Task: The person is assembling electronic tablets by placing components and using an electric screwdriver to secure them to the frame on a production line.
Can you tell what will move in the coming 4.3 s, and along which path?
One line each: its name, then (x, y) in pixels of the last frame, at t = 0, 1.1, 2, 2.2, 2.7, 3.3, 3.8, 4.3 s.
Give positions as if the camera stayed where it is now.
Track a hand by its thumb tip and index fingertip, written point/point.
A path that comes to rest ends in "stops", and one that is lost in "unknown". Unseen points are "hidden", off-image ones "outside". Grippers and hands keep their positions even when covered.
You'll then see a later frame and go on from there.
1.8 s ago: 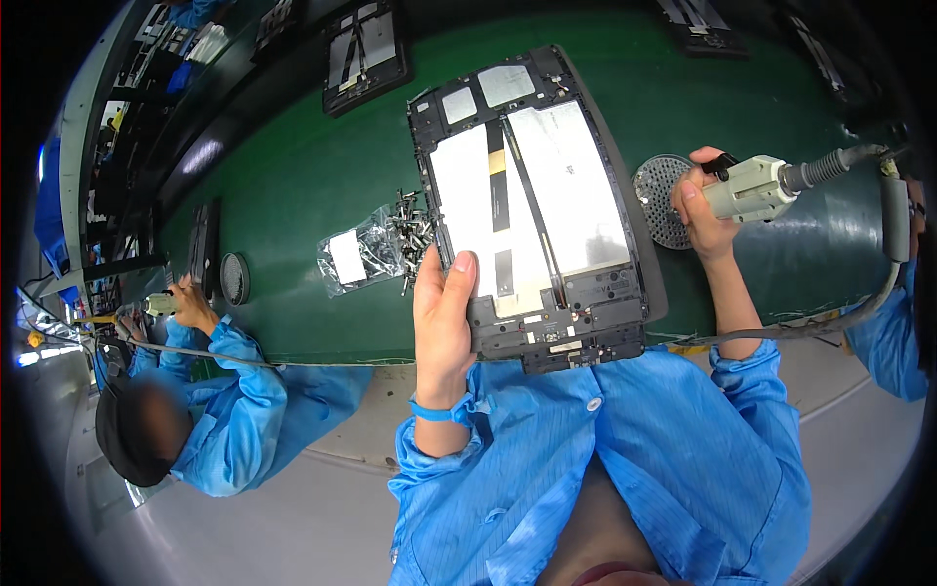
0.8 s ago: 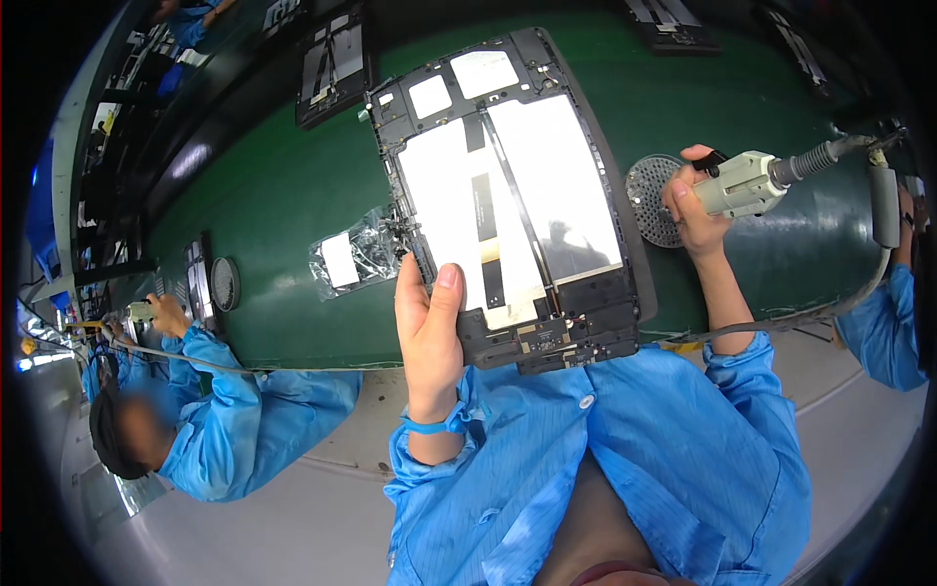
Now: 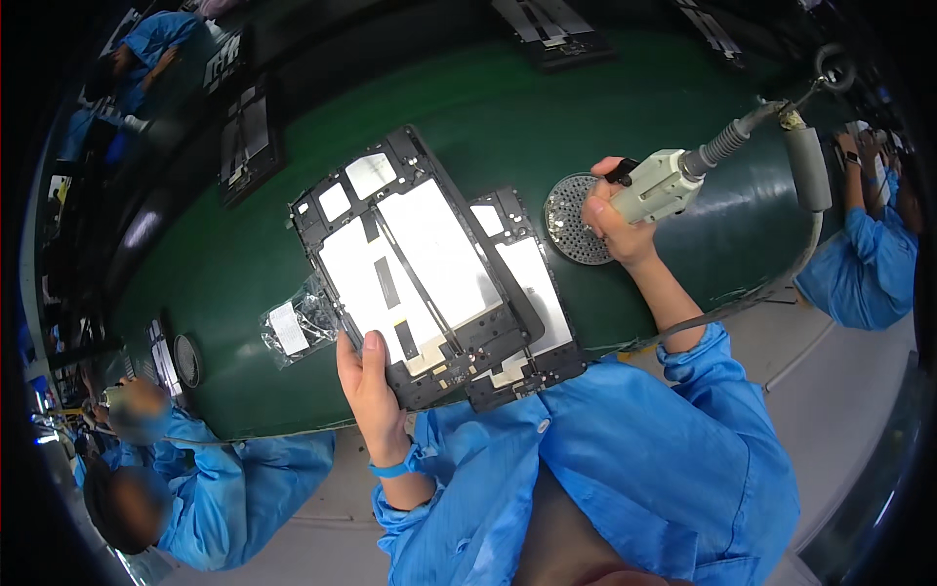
open tablet assembly on foam pad: (410, 267) (465, 270) (469, 268) (471, 270) (469, 269) (470, 266) (476, 272) (468, 275)
pale corded electric screwdriver: (657, 188) (670, 206) (675, 186) (675, 195) (669, 194) (667, 191) (663, 193) (636, 293)
left hand: (369, 335)/(364, 313) (425, 326)/(428, 315) (434, 317)/(422, 313) (434, 318)/(407, 303) (434, 318)/(411, 297) (434, 317)/(412, 297) (435, 316)/(412, 294) (488, 370)/(445, 321)
right hand: (589, 201)/(596, 168) (603, 207)/(612, 178) (607, 195)/(610, 164) (607, 198)/(611, 166) (604, 199)/(608, 166) (604, 201)/(605, 172) (597, 198)/(605, 166) (540, 320)/(533, 257)

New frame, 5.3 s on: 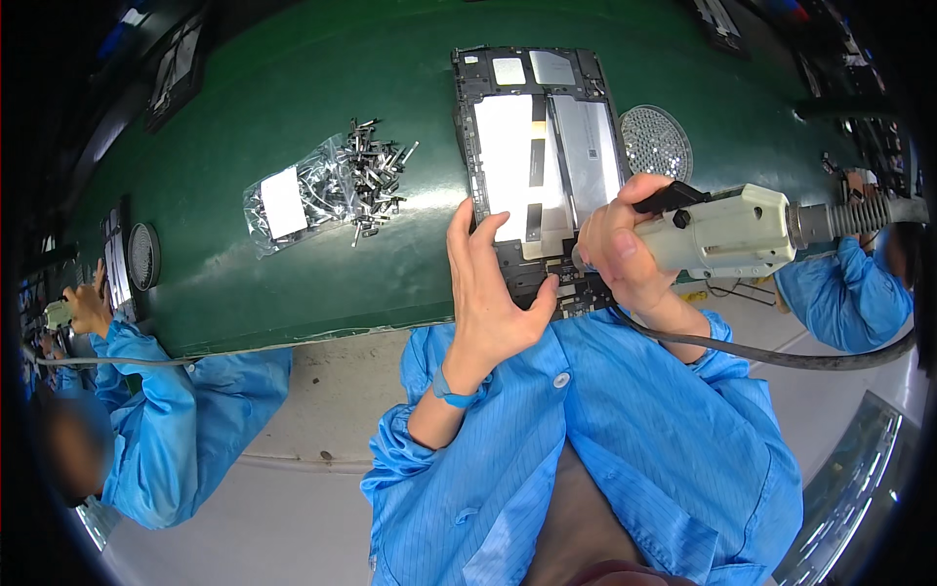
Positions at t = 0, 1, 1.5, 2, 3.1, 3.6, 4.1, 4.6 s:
open tablet assembly on foam pad: (542, 164) hidden hidden hidden (560, 140) outside outside outside
pale corded electric screwdriver: hidden (701, 252) (693, 244) (686, 267) (857, 146) (841, 112) (834, 110) (825, 108)

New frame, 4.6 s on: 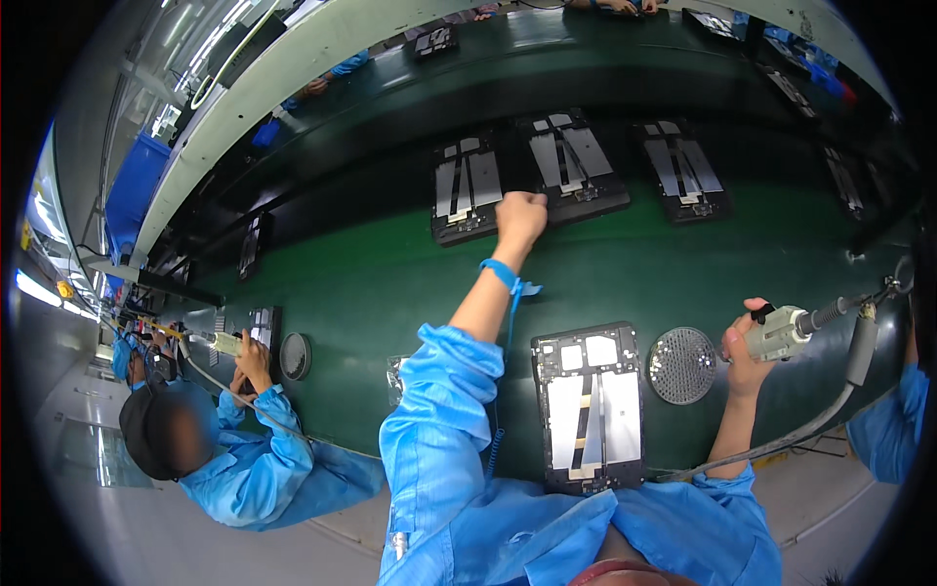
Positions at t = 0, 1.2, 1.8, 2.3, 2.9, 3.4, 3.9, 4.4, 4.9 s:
open tablet assembly with silver panels: (590, 407) (590, 407) (590, 407) (608, 412) (516, 346) (405, 197) (381, 201) stops
open tablet assembly on foam pad: (467, 188) (466, 246) (403, 381) (464, 400) (398, 403) (361, 445) (373, 434) (378, 452) (411, 445)
open tablet assembly with black frame: hidden (321, 387) (321, 387) (321, 387) (321, 387) (321, 387) (347, 359) (348, 367) (761, 486)
pale corded electric screwdriver: (776, 334) (773, 353) (658, 314) stops
left hand: (537, 190)/(531, 197) (411, 273)/(423, 269) (380, 431)/(383, 404) (466, 451)/(471, 424) (416, 447)/(414, 422) (398, 468)/(399, 429) (409, 463)/(406, 427) (405, 474)/(415, 457) (401, 472)/(402, 461)
right hand: (730, 329)/(750, 300) (726, 327)/(743, 297) (587, 501)/(609, 464) (610, 469)/(641, 428) (571, 386)/(587, 344) (417, 193)/(443, 190) (397, 364)/(407, 309) (366, 337)/(382, 320) (851, 484)/(865, 456)

